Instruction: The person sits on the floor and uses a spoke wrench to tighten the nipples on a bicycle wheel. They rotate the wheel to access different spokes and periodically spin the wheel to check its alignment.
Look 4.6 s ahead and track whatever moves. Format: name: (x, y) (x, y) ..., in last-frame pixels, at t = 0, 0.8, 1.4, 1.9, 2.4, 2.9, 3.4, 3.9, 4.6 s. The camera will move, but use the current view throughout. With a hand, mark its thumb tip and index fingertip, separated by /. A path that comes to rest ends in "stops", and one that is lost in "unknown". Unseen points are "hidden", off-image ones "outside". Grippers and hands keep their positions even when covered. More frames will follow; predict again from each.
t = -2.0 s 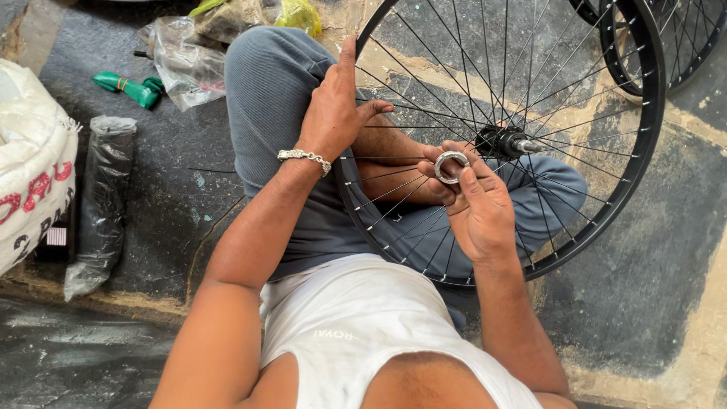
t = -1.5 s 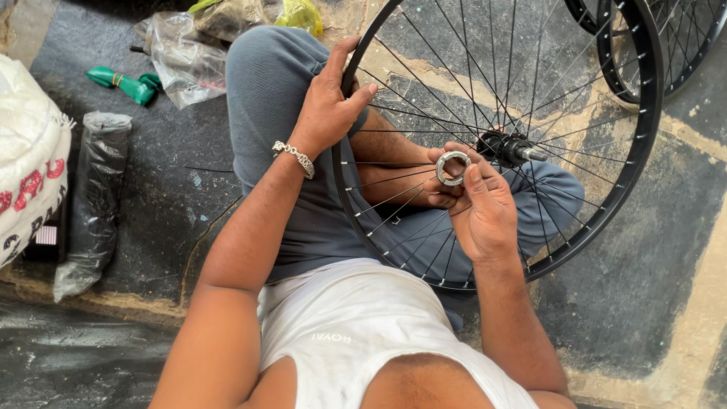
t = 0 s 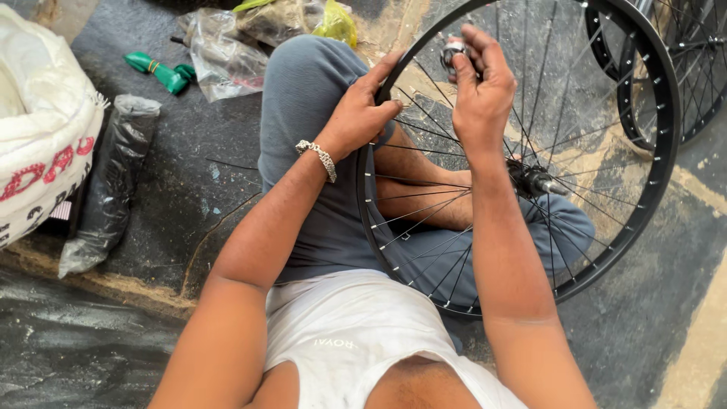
black spoked bicycle wheel: (518, 157) (510, 147) (510, 147) (513, 145) (513, 146) (522, 141) stops
silver ring spoke wrench: (456, 55) (425, 63) (424, 64) (421, 60) (427, 58) (403, 106) (402, 113) stops
left hand: (402, 104)/(403, 47) (397, 104)/(404, 44) (394, 102)/(408, 47) (390, 88)/(406, 47) (385, 80)/(409, 44) (391, 91)/(416, 48) (403, 87)/(419, 50) stops
right hand: (458, 53)/(460, 33) (433, 58)/(430, 52) (420, 69)/(435, 65) (409, 68)/(426, 75) (421, 62)/(435, 63) (409, 95)/(417, 104) (406, 90)/(408, 102) (395, 108)/(402, 98) (397, 110)/(403, 107)

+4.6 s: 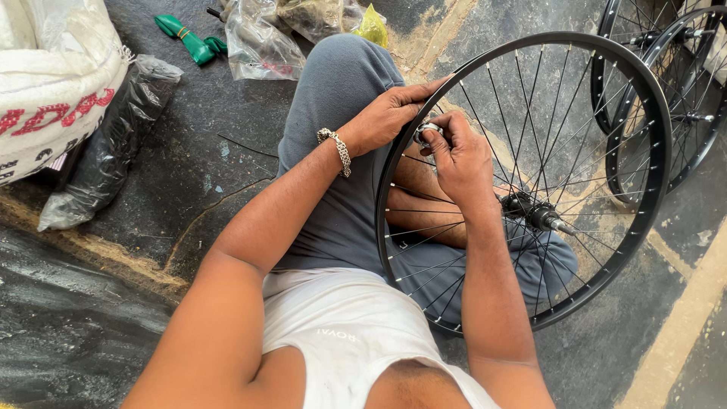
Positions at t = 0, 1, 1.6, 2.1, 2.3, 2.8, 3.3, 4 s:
silver ring spoke wrench: (428, 135) (426, 133) (441, 128) (400, 188) stops
left hand: (428, 108)/(449, 81) (423, 112)/(451, 81) (418, 113)/(447, 85) (417, 110)/(447, 82) stops
right hand: (426, 130)/(430, 129) (416, 138)/(428, 124) (442, 130)/(453, 131) (404, 177)/(406, 178) (404, 175)/(406, 179) (402, 174)/(406, 180) stops

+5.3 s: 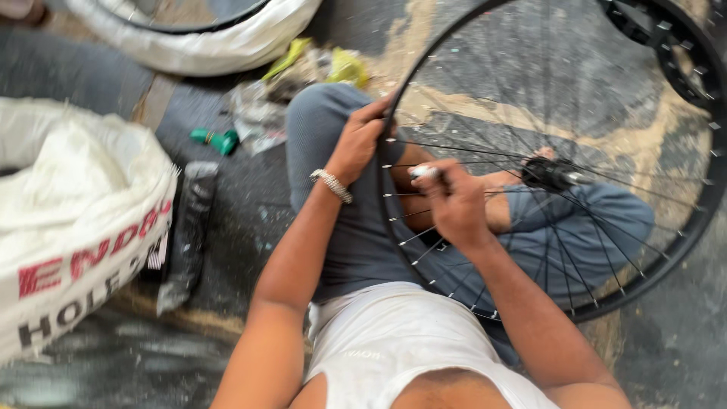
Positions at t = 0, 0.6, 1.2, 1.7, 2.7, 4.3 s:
black spoked bicycle wheel: (553, 153) (582, 179) (567, 190) (567, 184) (681, 78) hidden
black spoked bicycle wheel: (182, 11) (182, 11) (182, 11) (182, 11) (182, 11) outside
silver ring spoke wrench: (423, 173) hidden hidden hidden (587, 285) hidden
left hand: (383, 124)/(401, 92) (405, 106)/(430, 75) (399, 100)/(421, 75) (398, 102)/(394, 114) (640, 57)/(633, 60) outside
right hand: (425, 180)/(426, 171) (613, 207)/(603, 202) (647, 245)/(645, 238) (679, 321)/(688, 316) (576, 269)/(578, 262) (561, 140)/(556, 141)

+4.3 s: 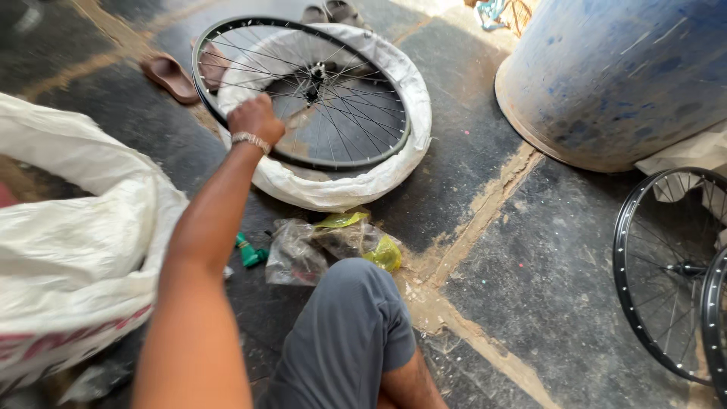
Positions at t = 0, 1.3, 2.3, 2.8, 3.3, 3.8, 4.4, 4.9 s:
black spoked bicycle wheel: (302, 93) outside outside outside outside outside outside outside
silver ring spoke wrench: hidden hidden outside outside (467, 390) (460, 378) stops
left hand: (278, 124)/(268, 113) (499, 354)/(512, 306) (436, 361)/(433, 340) (439, 374)/(444, 374) (441, 357)/(440, 364) stops
right hand: (534, 378)/(529, 374) outside outside outside (473, 391)/(474, 376) (468, 380)/(463, 374) (463, 373)/(453, 374) (464, 379)/(457, 379)

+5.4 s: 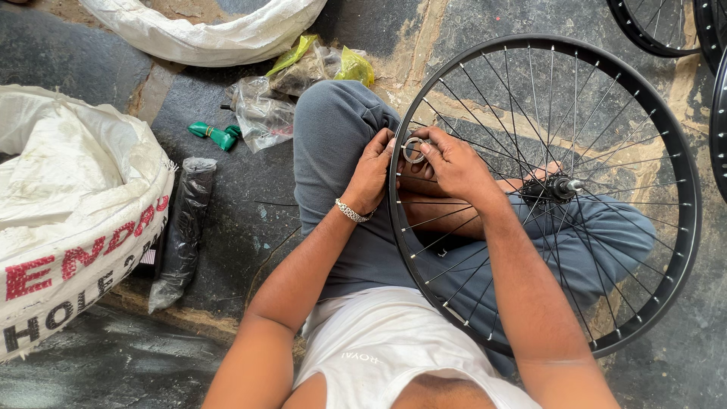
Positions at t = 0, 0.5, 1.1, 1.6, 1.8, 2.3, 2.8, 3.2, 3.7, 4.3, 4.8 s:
right hand: (421, 147)/(414, 139) (423, 142)/(419, 139) (423, 141)/(419, 138) (423, 141)/(420, 137) (421, 142)/(420, 139) (425, 144)/(419, 138) (424, 149)/(418, 139) (417, 145)/(417, 139) (418, 145)/(418, 140) (419, 146)/(417, 133) (424, 149)/(415, 124)

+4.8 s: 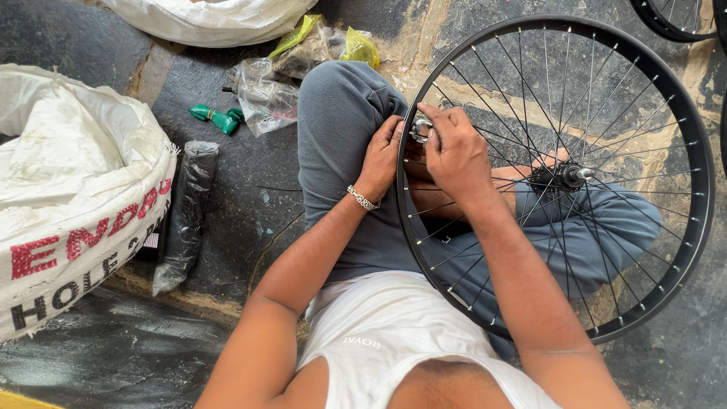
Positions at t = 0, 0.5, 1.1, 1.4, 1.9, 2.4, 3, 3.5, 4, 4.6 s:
black spoked bicycle wheel: (556, 180) (555, 178) (555, 177) (554, 177) (554, 177) (555, 176) (557, 175) (557, 178) (555, 177) (583, 168)
silver ring spoke wrench: (421, 130) (422, 129) (420, 136) (422, 134) (419, 135) (419, 133) (418, 133) (432, 127) (429, 187) (442, 147)
left hand: (405, 123)/(416, 129) (405, 124)/(416, 128) (405, 122)/(415, 132) (405, 122)/(415, 133) (403, 123)/(415, 133) (404, 122)/(415, 124) (404, 123)/(416, 121) (400, 158)/(411, 123) (399, 171)/(409, 145) (411, 143)/(422, 142)
right hand: (432, 132)/(423, 106) (424, 127)/(426, 117) (432, 127)/(429, 121) (434, 127)/(430, 117) (425, 131)/(427, 120) (419, 143)/(428, 137) (419, 149)/(426, 139) (425, 140)/(435, 123) (430, 188)/(435, 179) (439, 151)/(451, 148)

